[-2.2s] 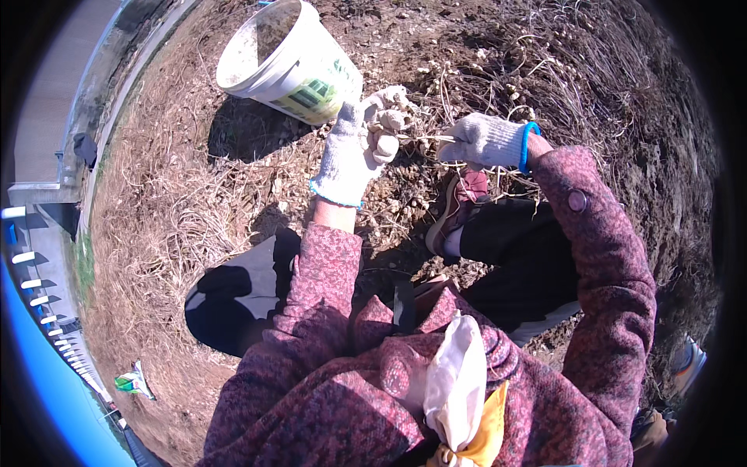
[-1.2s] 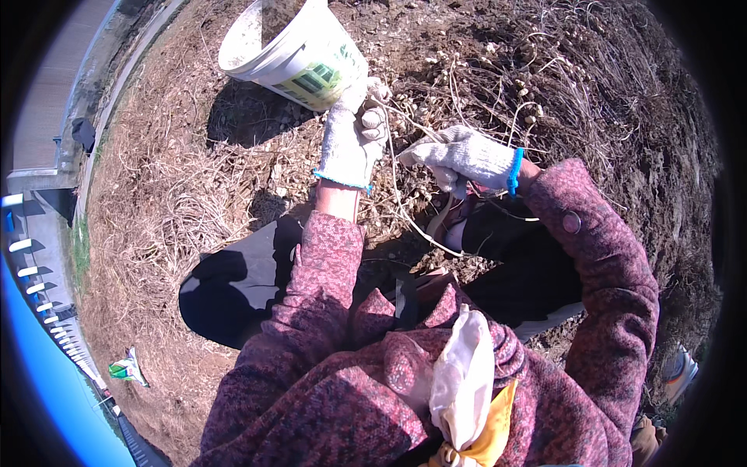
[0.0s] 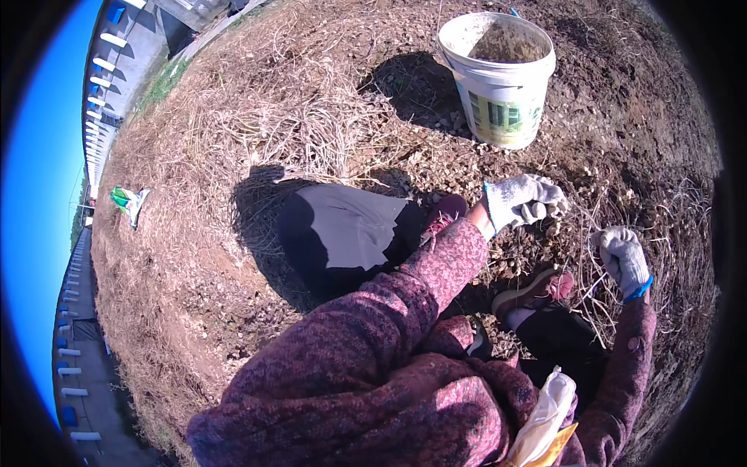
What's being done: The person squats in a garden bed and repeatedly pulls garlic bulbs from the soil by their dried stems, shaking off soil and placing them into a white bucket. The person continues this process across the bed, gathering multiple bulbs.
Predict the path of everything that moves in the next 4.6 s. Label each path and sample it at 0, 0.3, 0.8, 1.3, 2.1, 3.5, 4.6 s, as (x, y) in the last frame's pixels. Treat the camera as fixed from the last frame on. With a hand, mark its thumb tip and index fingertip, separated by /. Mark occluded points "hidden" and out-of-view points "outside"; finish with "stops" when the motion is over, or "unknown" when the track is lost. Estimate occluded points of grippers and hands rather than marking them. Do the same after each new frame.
bunch of dried plants with pods: hidden hidden hidden hidden hidden (606, 162) (592, 170)
handful of pods: hidden hidden hidden hidden hidden (524, 145) (549, 187)
left hand: (545, 187)/(553, 197) (483, 137)/(489, 133) (526, 198)/(529, 194) (515, 20)/(513, 28) (504, 191)/(499, 155) (545, 121)/(548, 136) (578, 170)/(577, 179)
right hand: (610, 237)/(601, 241) (664, 225)/(656, 231) (431, 152)/(432, 108) (634, 234)/(641, 230) (596, 203)/(606, 186) (598, 218)/(613, 193) (585, 224)/(598, 189)

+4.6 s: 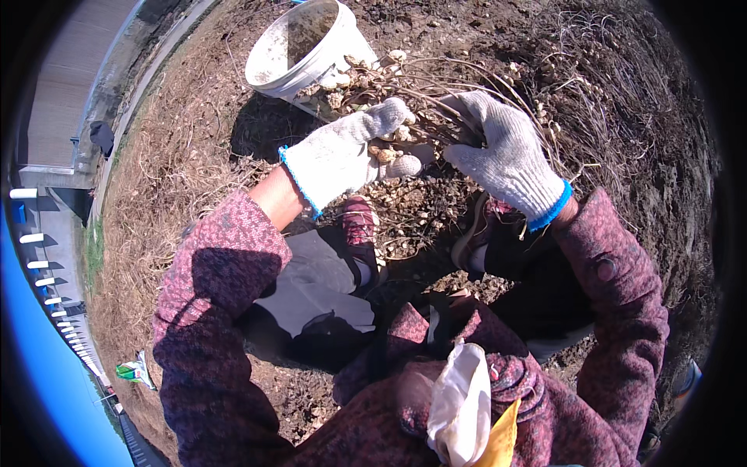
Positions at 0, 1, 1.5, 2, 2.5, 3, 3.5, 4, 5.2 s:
bunch of dried plants with pods: (420, 96) (418, 102) (424, 111) (451, 98) (422, 174) (428, 170) (434, 165) (472, 83) (460, 113)
handful of pods: (383, 152) (377, 141) (380, 123) (311, 86) (355, 162) hidden hidden hidden hidden
left hand: (400, 111)/(410, 119) (397, 168)/(401, 157) (416, 144)/(422, 141) (350, 103)/(353, 94) (370, 140)/(393, 140) (398, 143)/(408, 136) (398, 156)/(417, 144) (266, 47)/(272, 45) (401, 108)/(410, 95)
right hand: (457, 149)/(446, 105) (478, 159)/(469, 112) (468, 164)/(459, 79) (508, 127)/(498, 77) (498, 169)/(457, 131) (490, 175)/(464, 125) (496, 160)/(467, 122) (526, 122)/(514, 79) (513, 138)/(495, 99)

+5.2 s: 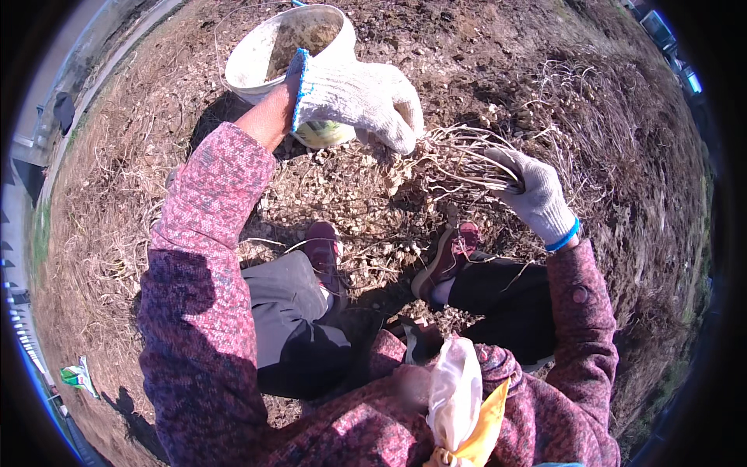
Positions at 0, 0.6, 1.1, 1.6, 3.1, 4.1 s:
bunch of dried plants with pods: (458, 161) (487, 126) (475, 122) (469, 123) (441, 127) (475, 130)
left hand: (409, 150)/(415, 136) (345, 56)/(377, 47) (422, 122)/(434, 111) (414, 146)/(432, 135) (386, 148)/(405, 138) (294, 53)/(294, 55)
right hand: (497, 187)/(489, 149) (513, 170)/(515, 137) (504, 170)/(507, 137) (499, 173)/(500, 140) (481, 179)/(476, 151) (505, 170)/(511, 161)

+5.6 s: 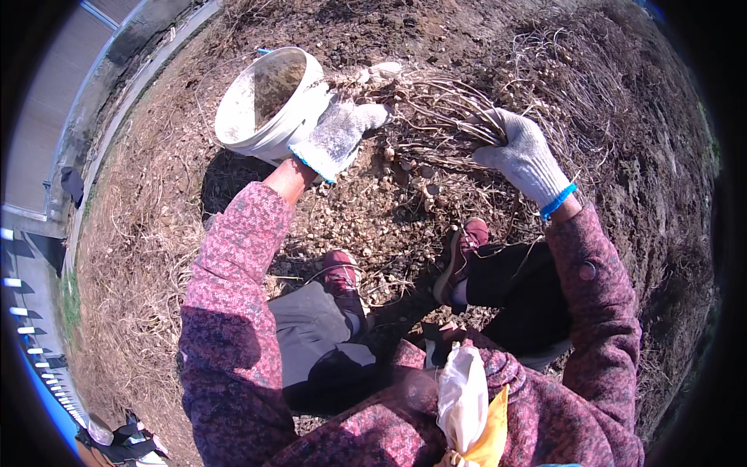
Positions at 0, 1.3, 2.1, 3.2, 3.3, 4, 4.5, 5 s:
bunch of dried plants with pods: (430, 111) (436, 148) (424, 150) (429, 125) (429, 125) (451, 119) (465, 119) (441, 126)
left hand: (365, 116)/(383, 104) (311, 104)/(325, 98) (369, 117)/(377, 111) (378, 106)/(382, 102) (377, 106)/(381, 103) (358, 102)/(397, 116) (400, 146)/(415, 145) (369, 145)/(370, 137)
right hand: (480, 157)/(472, 129) (486, 184)/(471, 158) (481, 175)/(470, 152) (481, 165)/(475, 143) (480, 164)/(474, 142) (487, 150)/(489, 139) (483, 154)/(483, 137) (479, 164)/(478, 151)

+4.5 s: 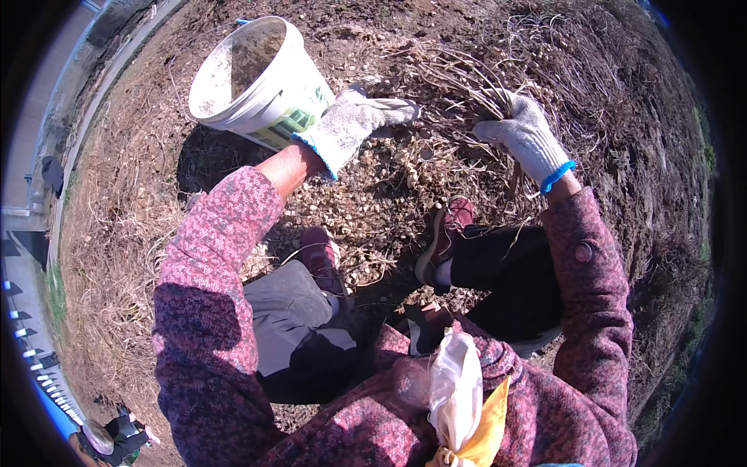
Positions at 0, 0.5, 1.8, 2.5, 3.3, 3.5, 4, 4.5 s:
bunch of dried plants with pods: (455, 91) (429, 98) (440, 98) (424, 110) (420, 91) (465, 69) (470, 58) (448, 77)
left hand: (383, 117)/(399, 117) (350, 117)/(351, 108) (420, 143)/(424, 154) (371, 160)/(357, 162) (338, 124)/(327, 120) (301, 99)/(295, 91) (327, 46)/(328, 33) (381, 72)/(393, 68)
right hand: (474, 129)/(475, 112) (469, 139)/(468, 125) (467, 136)/(467, 124) (463, 147)/(465, 141) (444, 137)/(445, 118) (477, 114)/(475, 98) (483, 111)/(483, 103) (466, 128)/(460, 100)

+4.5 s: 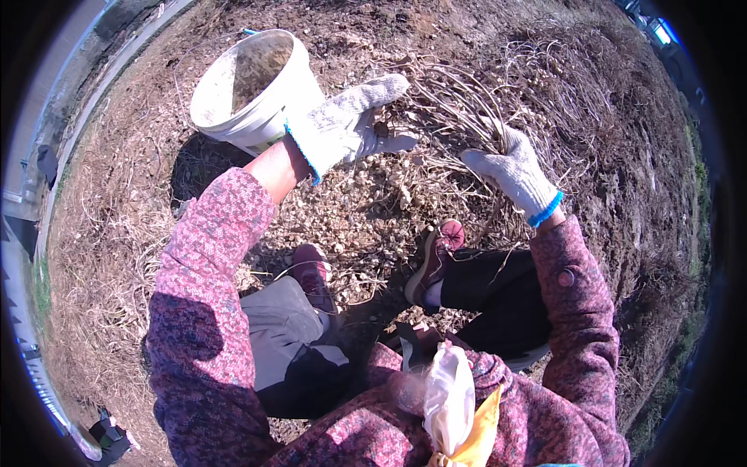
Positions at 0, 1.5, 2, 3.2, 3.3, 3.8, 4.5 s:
bunch of dried plants with pods: (449, 105) (423, 132) (436, 134) (438, 109) (439, 112) (410, 126) (421, 125)
handful of pods: hidden hidden hidden (341, 161) (351, 171) (384, 184) (375, 184)
left hand: (386, 97)/(397, 93) (333, 103)/(360, 106) (359, 103)/(391, 111) (336, 140)/(347, 139) (336, 151)/(354, 150) (370, 174)/(381, 173) (357, 162)/(369, 170)
right hand: (463, 156)/(459, 128) (477, 177)/(470, 163) (487, 165)/(475, 145) (464, 156)/(474, 165) (463, 158)/(475, 172) (449, 174)/(455, 180) (453, 166)/(468, 176)

